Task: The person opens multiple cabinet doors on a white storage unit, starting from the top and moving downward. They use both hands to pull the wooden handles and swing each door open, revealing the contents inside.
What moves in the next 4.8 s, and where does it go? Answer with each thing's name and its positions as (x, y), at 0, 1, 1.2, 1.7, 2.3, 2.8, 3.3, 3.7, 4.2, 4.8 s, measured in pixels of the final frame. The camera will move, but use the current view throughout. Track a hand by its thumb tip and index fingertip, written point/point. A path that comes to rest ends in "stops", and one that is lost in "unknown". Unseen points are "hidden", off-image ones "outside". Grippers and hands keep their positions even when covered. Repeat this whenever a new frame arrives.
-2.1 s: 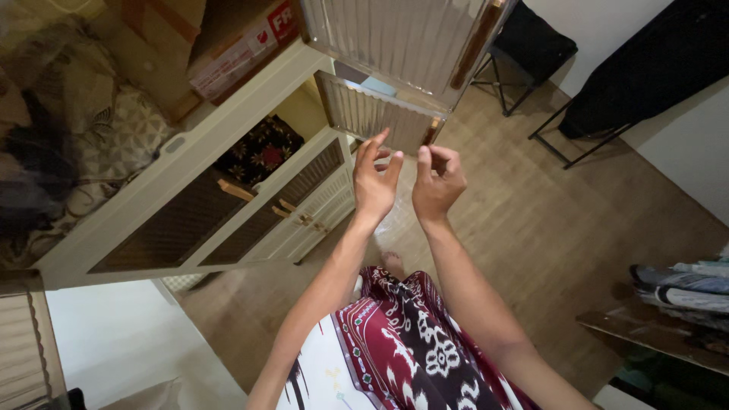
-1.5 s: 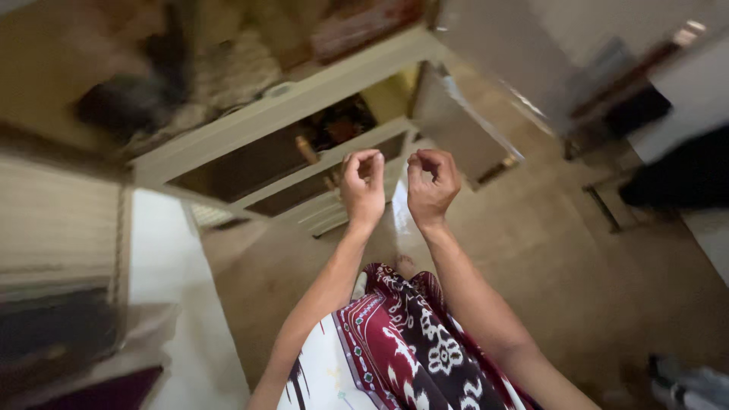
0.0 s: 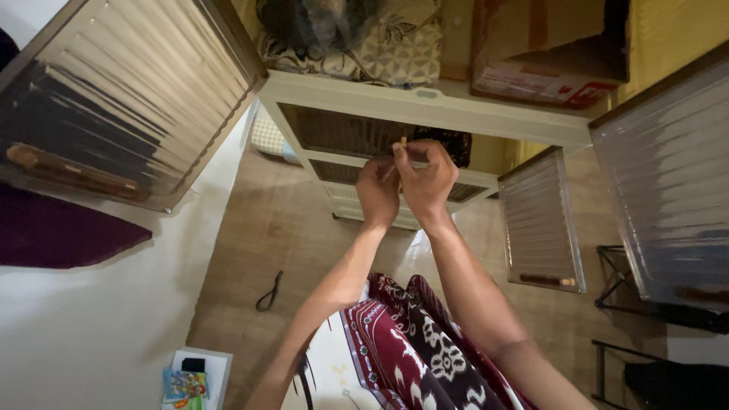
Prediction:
translucent brown ribbed cabinet door: (342, 131) (332, 136) (319, 133) (298, 130) (257, 137) (241, 127) (235, 122) (234, 115) (247, 117) (266, 138)
left hand: (398, 165)/(393, 161) (377, 190)/(370, 185) (362, 200)/(354, 194) (314, 218)/(307, 207) (238, 231)/(220, 222) (190, 233)/(188, 225) (172, 221)/(171, 216) (159, 212)/(157, 207) (165, 212)/(167, 213) (191, 224)/(197, 231)
right hand: (398, 145)/(409, 146) (398, 154)/(394, 153) (376, 161)/(371, 166) (317, 182)/(322, 186) (221, 204)/(225, 204) (168, 212)/(174, 208) (143, 209)/(150, 204) (137, 200)/(142, 196) (144, 206)/(149, 203) (193, 209)/(196, 205)

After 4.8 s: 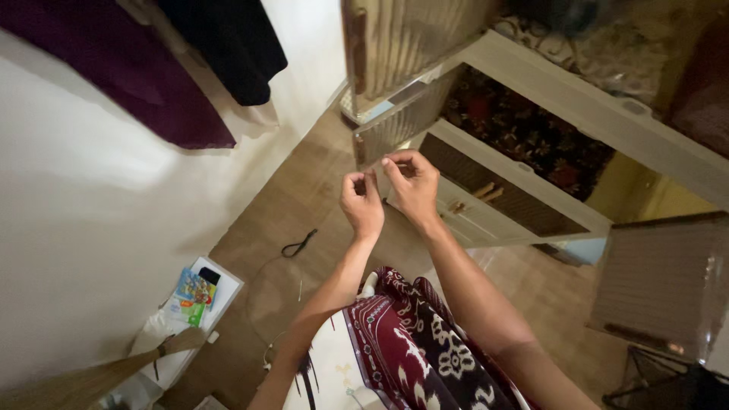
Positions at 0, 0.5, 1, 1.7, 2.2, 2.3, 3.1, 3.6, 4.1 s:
translucent brown ribbed cabinet door: (535, 214) (535, 214) (535, 214) (535, 214) (535, 214) (535, 214) (535, 214) (609, 244) (613, 247)
left hand: (370, 172)/(368, 181) (468, 205)/(464, 206) (536, 239)/(533, 237) (543, 253)/(543, 249) (537, 238)/(537, 237) (539, 237)/(537, 234) (553, 232)/(559, 219) (550, 230)/(553, 222) (547, 236)/(552, 233)
right hand: (387, 162)/(390, 159) (485, 195)/(488, 194) (566, 244)/(569, 244) (572, 244)/(574, 244) (559, 237)/(560, 237) (564, 232)/(567, 232) (577, 215)/(581, 218) (570, 218)/(577, 222) (575, 235)/(582, 232)

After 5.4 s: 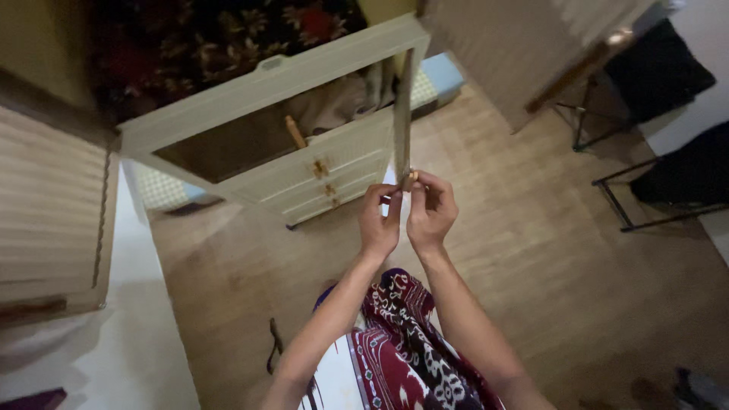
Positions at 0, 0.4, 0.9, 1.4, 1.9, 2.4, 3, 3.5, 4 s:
translucent brown ribbed cabinet door: (403, 117) (430, 123) (448, 124) (463, 118) (464, 119) (457, 120) (439, 131) stops
left hand: (398, 192)/(396, 187) (447, 197)/(447, 192) (487, 192)/(489, 183) (525, 178)/(529, 167) (545, 169)/(551, 155) (540, 169)/(544, 159) (474, 171)/(471, 165) (385, 187)/(380, 182) (308, 191)/(304, 190)
right hand: (418, 184)/(422, 176) (463, 189)/(472, 178) (498, 185)/(514, 172) (540, 165)/(551, 153) (562, 157)/(563, 153) (551, 160)/(551, 157) (515, 182)/(518, 185) (471, 187)/(476, 194) (337, 182)/(343, 181)

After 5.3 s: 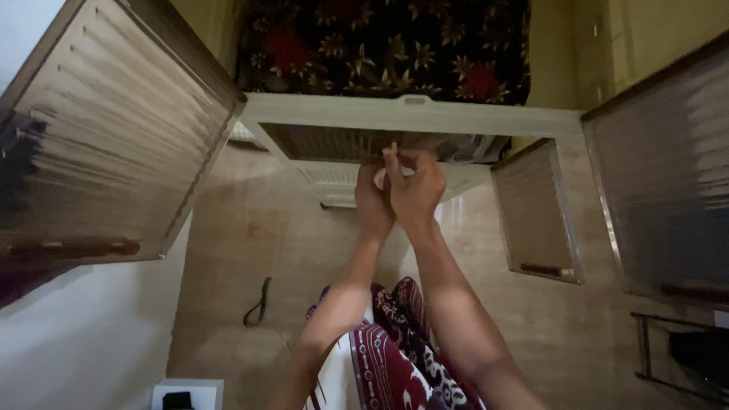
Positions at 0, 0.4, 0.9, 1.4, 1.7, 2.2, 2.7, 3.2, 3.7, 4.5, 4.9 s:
translucent brown ribbed cabinet door: (328, 142) (326, 145) (324, 160) (316, 179) (297, 184) (265, 187) (244, 208) (231, 213) (223, 205) (223, 227) (223, 227)
left hand: (393, 172)/(387, 157) (392, 178)/(384, 169) (376, 214)/(366, 203) (349, 249)/(344, 238) (325, 265)/(312, 252) (273, 280)/(261, 266) (229, 279)/(220, 264) (212, 274)/(201, 263) (227, 271)/(208, 267) (316, 277)/(301, 264) (371, 269)/(365, 260)
right hand: (386, 153)/(401, 155) (386, 164)/(399, 165) (398, 191)/(392, 184) (362, 244)/(360, 237) (321, 260)/(324, 255) (258, 274)/(264, 274) (218, 279)/(216, 270) (201, 292)/(194, 279) (208, 291)/(196, 278) (299, 289)/(293, 272) (387, 261)/(390, 247)

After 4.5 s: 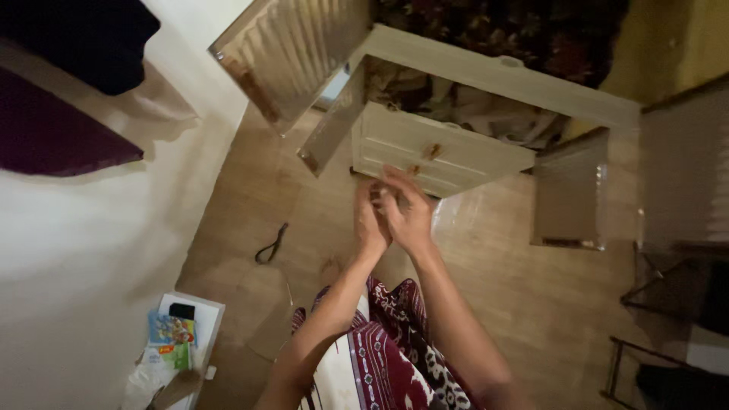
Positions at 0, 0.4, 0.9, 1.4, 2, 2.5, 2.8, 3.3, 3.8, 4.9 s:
white ribbed cabinet door: (473, 161) (473, 161) (473, 161) (473, 161) (473, 161) (473, 161) (473, 161) (473, 161) (495, 188) (498, 193)
left hand: (394, 194)/(382, 181) (434, 208)/(429, 200) (440, 207)/(435, 200) (442, 198)/(440, 190) (447, 195)/(446, 185) (445, 187)/(444, 177) (447, 191)/(447, 177) (436, 172)/(446, 176) (431, 176)/(446, 179) (435, 195)/(433, 191)
right hand: (387, 192)/(386, 177) (463, 195)/(469, 185) (475, 201)/(480, 196) (470, 197)/(476, 190) (468, 195)/(475, 189) (461, 191)/(468, 186) (463, 182)/(470, 177) (458, 174)/(466, 173) (450, 179)/(458, 177) (439, 203)/(452, 201)

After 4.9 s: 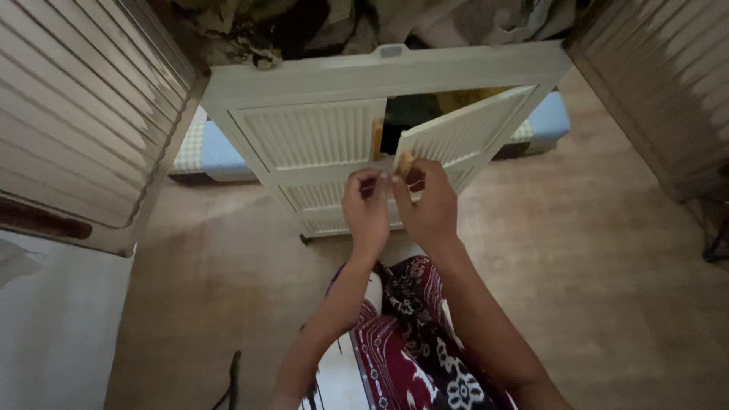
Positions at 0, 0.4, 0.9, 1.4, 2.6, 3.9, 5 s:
white ribbed cabinet door: (465, 132) (472, 146) (524, 152) (560, 159) (628, 171) (633, 173) (635, 169)
left hand: (383, 176)/(378, 175) (404, 187)/(404, 182) (463, 218)/(461, 214) (504, 235)/(509, 231) (599, 253)/(603, 237) (603, 259)/(607, 236) (603, 253)/(602, 228)
right hand: (395, 180)/(411, 167) (418, 203)/(430, 190) (476, 221)/(493, 214) (526, 236)/(564, 226) (631, 248)/(674, 237) (635, 256)/(668, 243) (623, 252)/(654, 243)

